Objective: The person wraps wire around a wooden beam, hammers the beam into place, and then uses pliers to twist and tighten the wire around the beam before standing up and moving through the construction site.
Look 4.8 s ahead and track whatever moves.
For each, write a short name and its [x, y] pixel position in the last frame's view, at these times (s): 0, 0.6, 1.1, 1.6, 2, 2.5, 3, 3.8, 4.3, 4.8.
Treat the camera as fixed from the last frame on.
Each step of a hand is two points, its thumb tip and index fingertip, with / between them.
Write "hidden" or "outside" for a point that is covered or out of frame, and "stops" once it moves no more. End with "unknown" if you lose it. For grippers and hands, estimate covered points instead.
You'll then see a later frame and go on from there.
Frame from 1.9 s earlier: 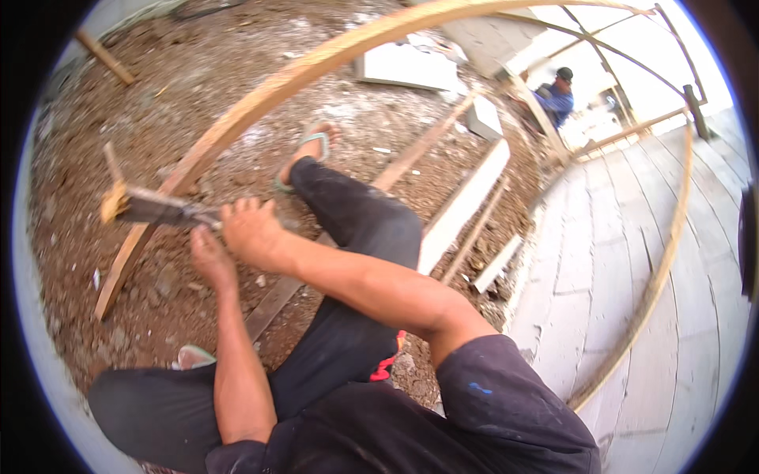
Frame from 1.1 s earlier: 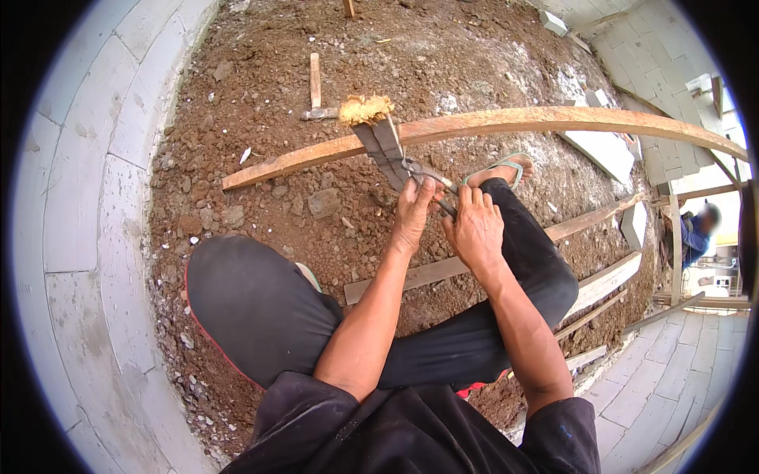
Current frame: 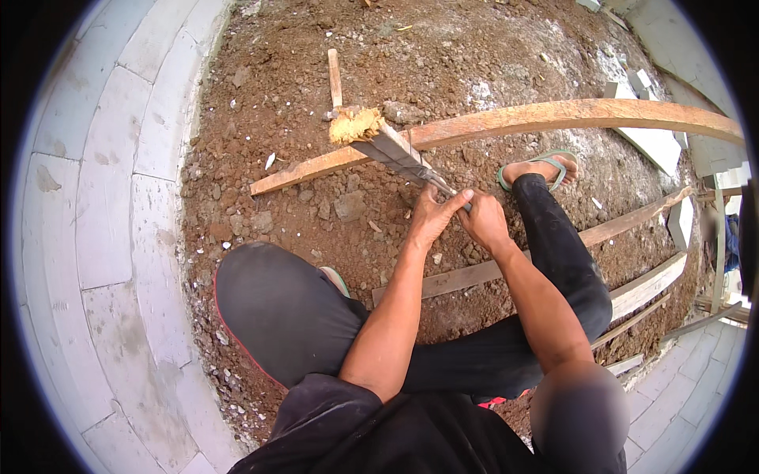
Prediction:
metal pincer pliers: [451, 193] [429, 219] [444, 211] [458, 197] [457, 201] [447, 210] [450, 199] [453, 199] [459, 234] [448, 230]
left hand: [472, 191]/[460, 187] [421, 188]/[436, 209] [437, 179]/[443, 191] [464, 178]/[456, 184] [449, 178]/[451, 175] [437, 166]/[443, 187] [451, 169]/[451, 171] [456, 172]/[454, 187] [450, 176]/[452, 192] [440, 170]/[443, 186]
right hand: [462, 202]/[468, 183] [430, 249]/[446, 233] [452, 236]/[450, 208] [452, 204]/[454, 191] [456, 220]/[462, 212] [448, 233]/[463, 222] [452, 217]/[457, 208] [452, 211]/[457, 196] [458, 256]/[456, 263] [456, 262]/[468, 236]

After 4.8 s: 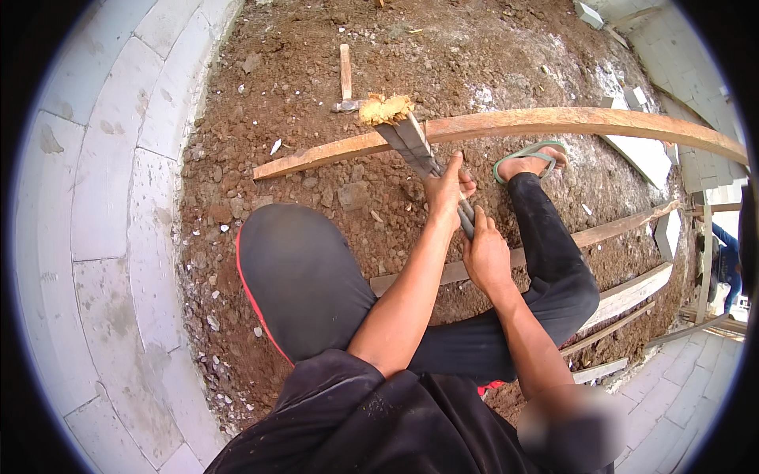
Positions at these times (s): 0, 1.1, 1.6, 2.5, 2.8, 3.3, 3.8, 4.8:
metal pincer pliers: [461, 207] [469, 183] [466, 206] [468, 232] [470, 216] [468, 240] [597, 258] outside
left hand: [457, 152]/[458, 167] [474, 150]/[478, 160] [454, 163]/[453, 176] [472, 170]/[474, 186] [464, 164]/[462, 175] [481, 174]/[462, 175] [596, 132]/[579, 97] [606, 180]/[595, 155]
right hand: [467, 239]/[479, 215] [472, 202]/[478, 195] [471, 235]/[484, 219] [464, 252]/[465, 254] [469, 239]/[476, 237] [474, 235]/[461, 235] [592, 283]/[602, 234] outside

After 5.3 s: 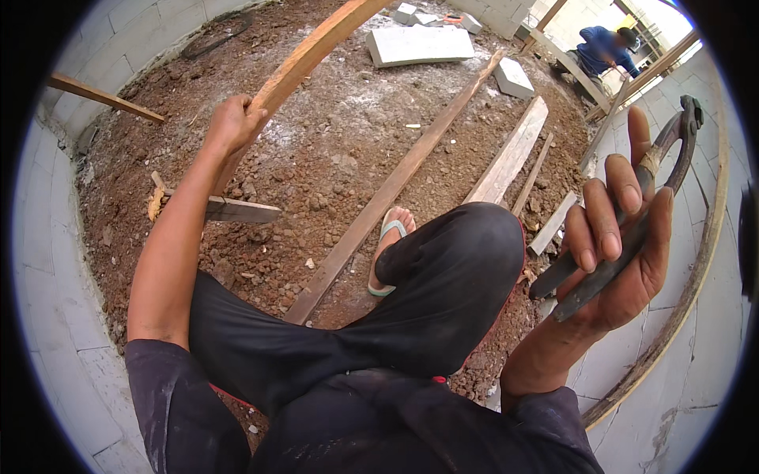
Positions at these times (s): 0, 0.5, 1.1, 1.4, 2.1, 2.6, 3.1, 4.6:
metal pincer pliers: [629, 211] [408, 37] [507, 6] [679, 79] hidden hidden hidden [678, 49]
left hand: [263, 112]/[252, 109] [284, 66]/[277, 66] outside unknown
right hand: [669, 190]/[626, 111] [402, 31]/[394, 37] [506, 6]/[501, 8] [670, 68]/[669, 76] unknown

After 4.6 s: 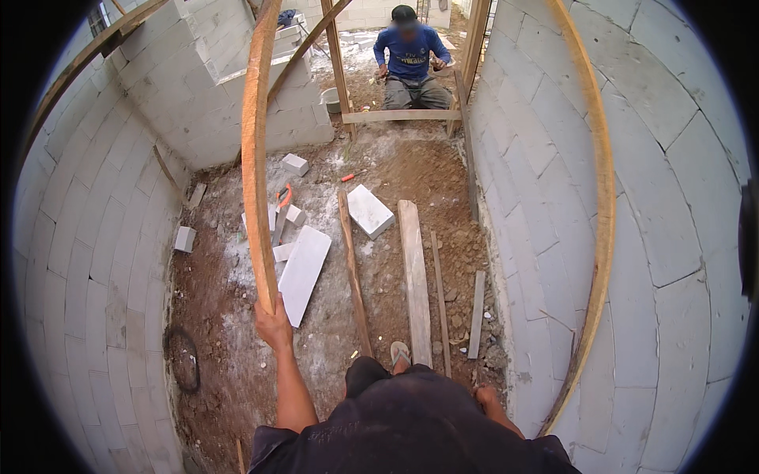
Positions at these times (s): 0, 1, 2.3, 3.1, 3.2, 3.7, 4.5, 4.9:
metal pincer pliers: [477, 379] [490, 376] hidden [466, 121] [470, 139] [449, 237] [430, 393] [466, 412]
left hand: [278, 294]/[269, 302] [310, 268]/[298, 274] [378, 159]/[371, 166] [374, 149]/[370, 157] [371, 138]/[366, 146] [429, 127]/[421, 134] [522, 284]/[516, 281] [520, 387]/[522, 381]
right hand: [476, 389]/[477, 386] [483, 379]/[488, 378] [465, 203]/[467, 207] [457, 121]/[460, 126] [460, 137]/[463, 143] [449, 232]/[442, 234] [438, 390]/[431, 386] [470, 406]/[465, 405]

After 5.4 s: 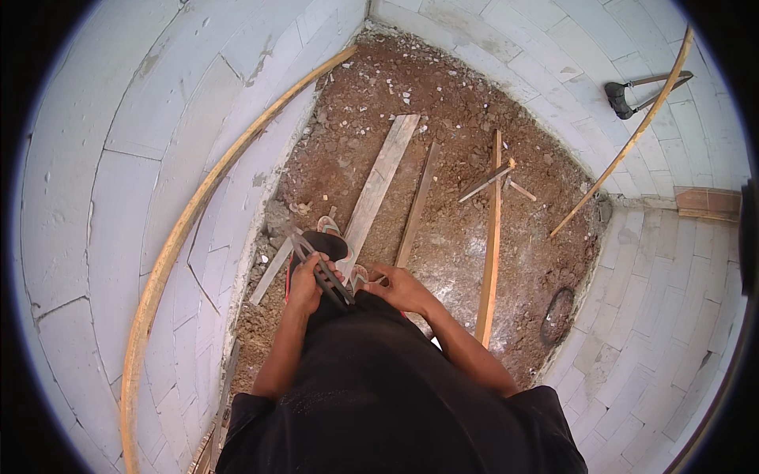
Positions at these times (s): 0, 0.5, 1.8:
metal pincer pliers: [320, 269] [295, 206] [415, 61]
left hand: [316, 250]/[328, 259] [306, 204]/[293, 219] [422, 64]/[407, 63]
right hand: [370, 288]/[370, 265] [468, 242]/[467, 246] [519, 120]/[520, 126]

